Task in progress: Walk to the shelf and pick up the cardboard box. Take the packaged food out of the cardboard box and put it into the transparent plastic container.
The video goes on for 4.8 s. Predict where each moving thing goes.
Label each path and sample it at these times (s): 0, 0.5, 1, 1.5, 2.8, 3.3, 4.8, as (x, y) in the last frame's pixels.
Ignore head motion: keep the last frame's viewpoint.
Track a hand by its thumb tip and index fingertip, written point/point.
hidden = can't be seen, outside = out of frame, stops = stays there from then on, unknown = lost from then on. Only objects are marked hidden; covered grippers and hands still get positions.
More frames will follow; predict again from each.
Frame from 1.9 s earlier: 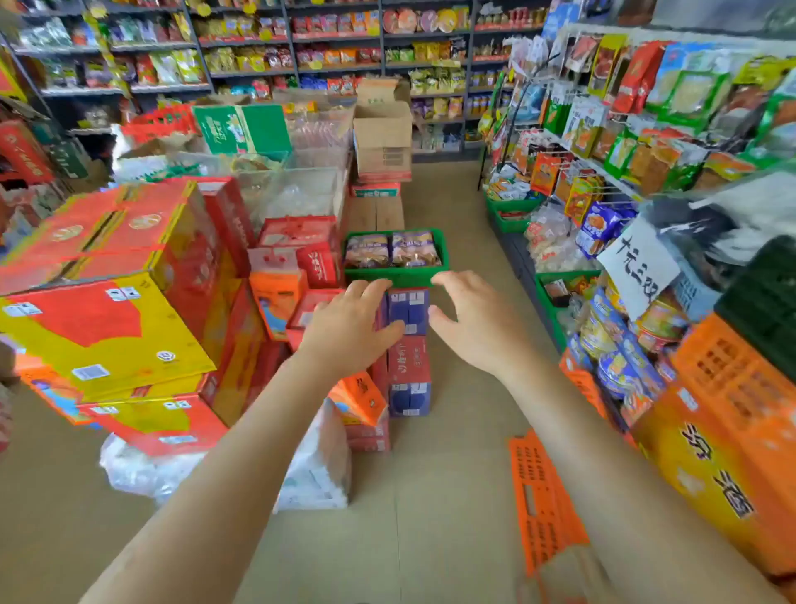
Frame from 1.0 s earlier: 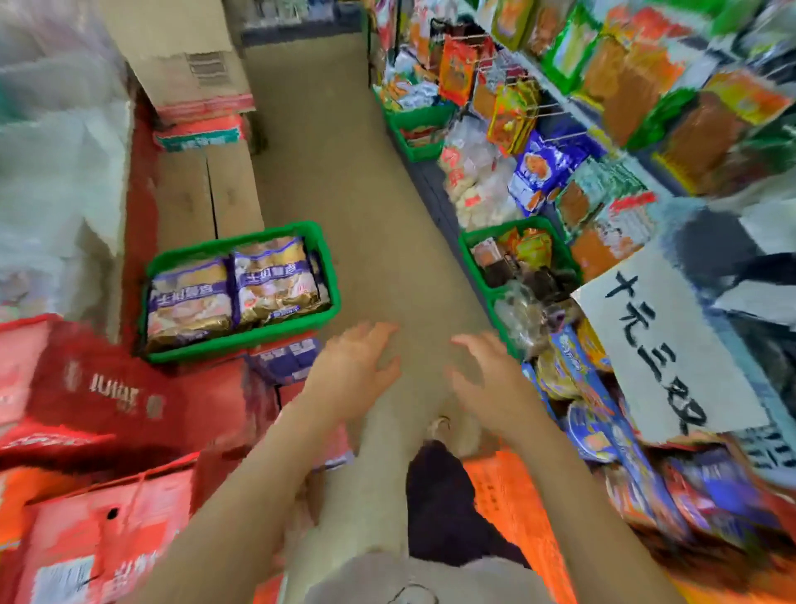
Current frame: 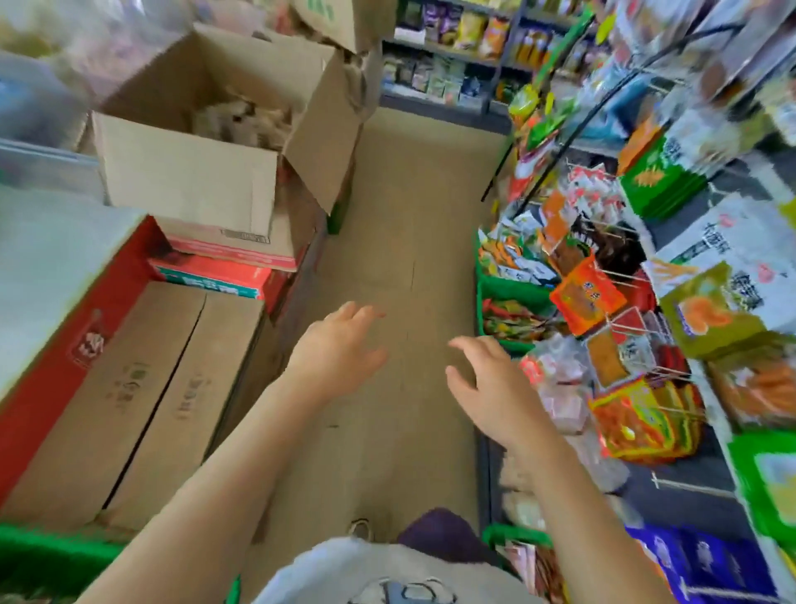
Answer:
large open cardboard box: (230, 143) (230, 143) (230, 143) (230, 143) (230, 143) (230, 143) (264, 155)
left hand: (383, 345)/(380, 307) (310, 121)/(311, 126) (238, 98)/(234, 103) (224, 116)/(208, 119) outside outside (159, 117)/(113, 88)
right hand: (448, 366)/(448, 341) (370, 136)/(362, 131) (255, 89)/(243, 88) (262, 136)/(225, 138) outside outside (189, 100)/(188, 105)

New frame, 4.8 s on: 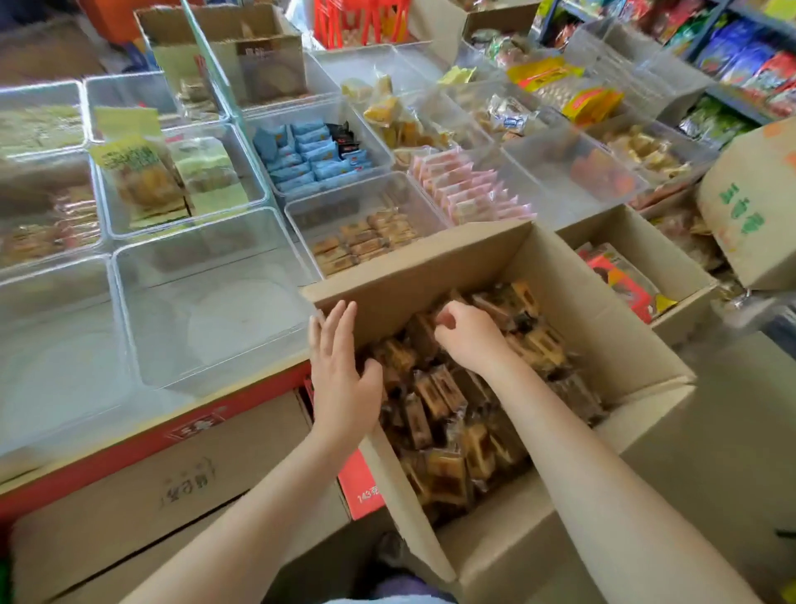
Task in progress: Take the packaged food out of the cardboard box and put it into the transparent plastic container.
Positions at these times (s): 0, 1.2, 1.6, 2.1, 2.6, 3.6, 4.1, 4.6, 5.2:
large open cardboard box: (485, 392) (522, 348) (522, 348) (522, 348) (522, 348) (501, 380) (502, 382) (484, 355) (484, 355)
wrapped brown snack cake: hidden (175, 328) outside outside (1, 446) stops
wrapped brown snack cake: hidden hidden hidden hidden hidden hidden hidden (393, 323) (69, 387)
left hand: (372, 354)/(352, 298) (155, 319)/(158, 313) outside outside outside (364, 366)/(358, 315) (364, 361)/(356, 313) (392, 372)/(368, 300) (1, 406)/(9, 394)
right hand: (439, 322)/(438, 316) (179, 332)/(213, 334) outside outside outside (399, 354)/(401, 342) (398, 365)/(393, 335) (414, 323)/(401, 311) (36, 394)/(47, 383)

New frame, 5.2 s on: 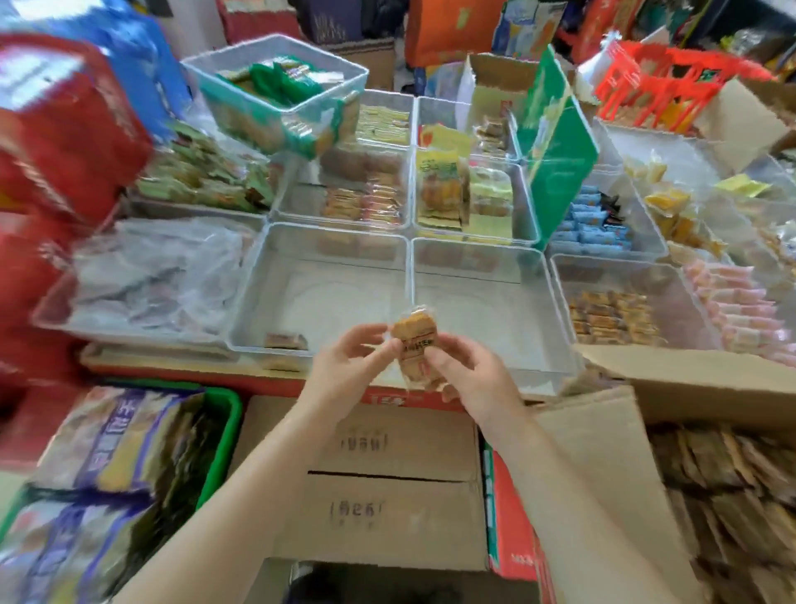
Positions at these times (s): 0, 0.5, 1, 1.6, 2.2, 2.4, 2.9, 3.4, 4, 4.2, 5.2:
large open cardboard box: (684, 479) (684, 479) (684, 479) (684, 479) (683, 536) (683, 536) (675, 532) (691, 480) stops
wrapped brown snack cake: (415, 345) (286, 308) (280, 332) (288, 330) stops
wrapped brown snack cake: hidden hidden hidden hidden hidden hidden (584, 445) (604, 395) (297, 328) (307, 304) (296, 302)
left hand: (398, 343)/(391, 333) (231, 351)/(216, 320) (237, 353)/(215, 318) (393, 368)/(401, 365) (662, 473)/(610, 390) (665, 473)/(615, 391) (670, 475)/(610, 391) (631, 420)/(640, 387) (259, 321)/(243, 313) (243, 333)/(226, 306) (257, 343)/(238, 311)
right hand: (426, 347)/(425, 340) (283, 313)/(289, 299) (278, 332)/(282, 320) (438, 330)/(426, 333) (649, 447)/(635, 450) (606, 458)/(601, 439) (592, 455)/(602, 449) (642, 371)/(609, 381) (296, 324)/(305, 324) (304, 312)/(313, 297) (333, 326)/(323, 329)

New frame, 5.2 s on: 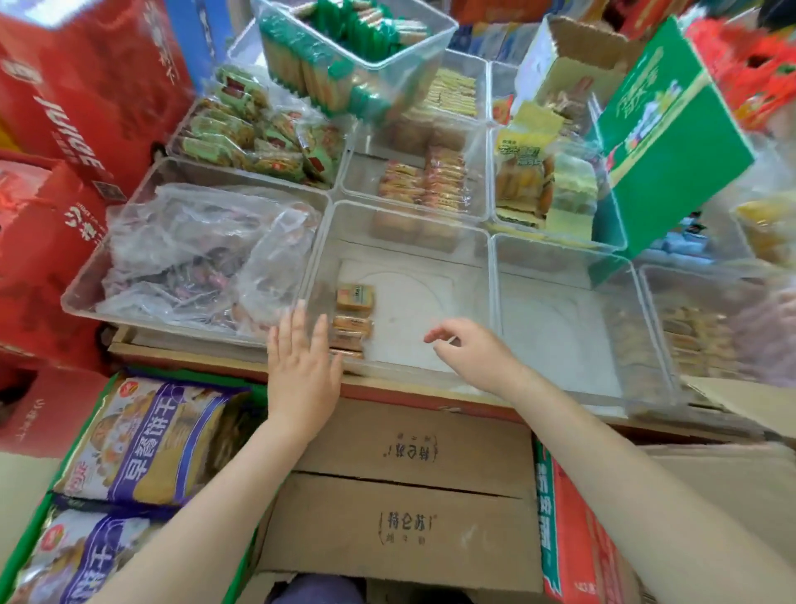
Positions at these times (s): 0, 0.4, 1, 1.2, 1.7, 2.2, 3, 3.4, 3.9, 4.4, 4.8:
large open cardboard box: (721, 498) (721, 498) (720, 543) (729, 545) (745, 537) stops
wrapped brown snack cake: hidden hidden hidden hidden outside (501, 389) (354, 308) stops
left hand: (344, 352)/(321, 310) (719, 532)/(701, 476) outside/(782, 504) outside/(784, 504) outside (506, 372)/(494, 353) (326, 323)/(308, 288) (324, 325)/(307, 284) (324, 324)/(307, 282) (322, 326)/(308, 288) (340, 336)/(322, 293)
right hand: (440, 342)/(423, 343) outside (756, 585)/(714, 541) (753, 583)/(716, 557) outside (516, 395)/(510, 376) (359, 307)/(361, 300) (354, 320)/(371, 276) (351, 311)/(356, 283) (343, 316)/(351, 288) (420, 361)/(413, 352)

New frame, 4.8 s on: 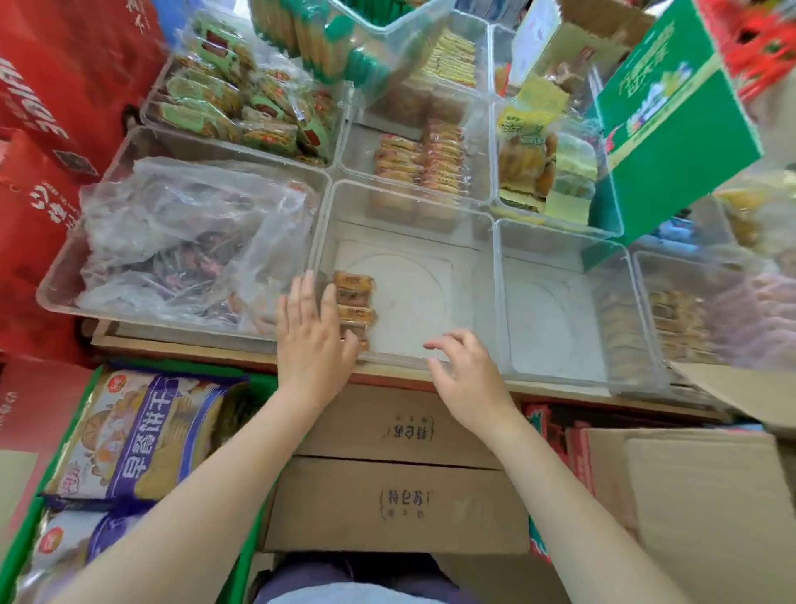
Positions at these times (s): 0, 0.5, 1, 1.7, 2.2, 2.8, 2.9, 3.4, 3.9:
large open cardboard box: (709, 504) (709, 504) (674, 488) (714, 481) (714, 481) (714, 481) (714, 481) hidden hidden
wrapped brown snack cake: hidden hidden (734, 527) outside (567, 407) (428, 263) (416, 247) (351, 268) (361, 266)
left hand: (350, 330)/(329, 285) (756, 564)/(746, 531) outside outside (574, 386)/(566, 393) (345, 295)/(320, 251) (341, 298)/(318, 257) (339, 305)/(317, 263) (339, 299)/(316, 254)
right hand: (434, 356)/(424, 346) outside (773, 548)/(744, 503) outside (585, 412)/(559, 395) (430, 275)/(432, 254) (415, 255)/(417, 236) (363, 271)/(358, 256) (372, 290)/(376, 276)

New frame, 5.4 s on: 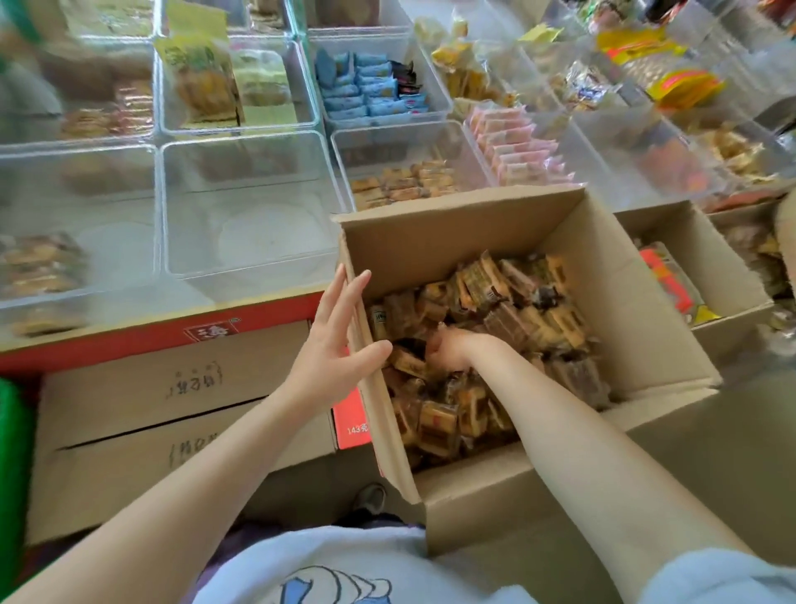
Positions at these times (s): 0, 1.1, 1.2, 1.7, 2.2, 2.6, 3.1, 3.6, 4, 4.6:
large open cardboard box: (504, 342) (525, 333) (525, 333) (525, 333) (525, 333) (525, 333) (525, 333) (525, 333) (497, 339) (504, 337)
wrapped brown snack cake: hidden (109, 230) (87, 229) (57, 209) (61, 238) (64, 229) stops
left hand: (392, 340)/(377, 267) (16, 237)/(15, 226) outside outside outside outside (18, 314)/(20, 282) (336, 298)/(319, 256) (381, 313)/(356, 252) (382, 321)/(360, 259)
right hand: (431, 358)/(430, 354) (84, 229)/(100, 213) (58, 227)/(71, 212) (39, 204)/(44, 191) (42, 231)/(55, 211) (80, 267)/(90, 283) (77, 298)/(83, 275) (377, 247)/(365, 255) (427, 289)/(427, 281) (402, 297)/(406, 306)

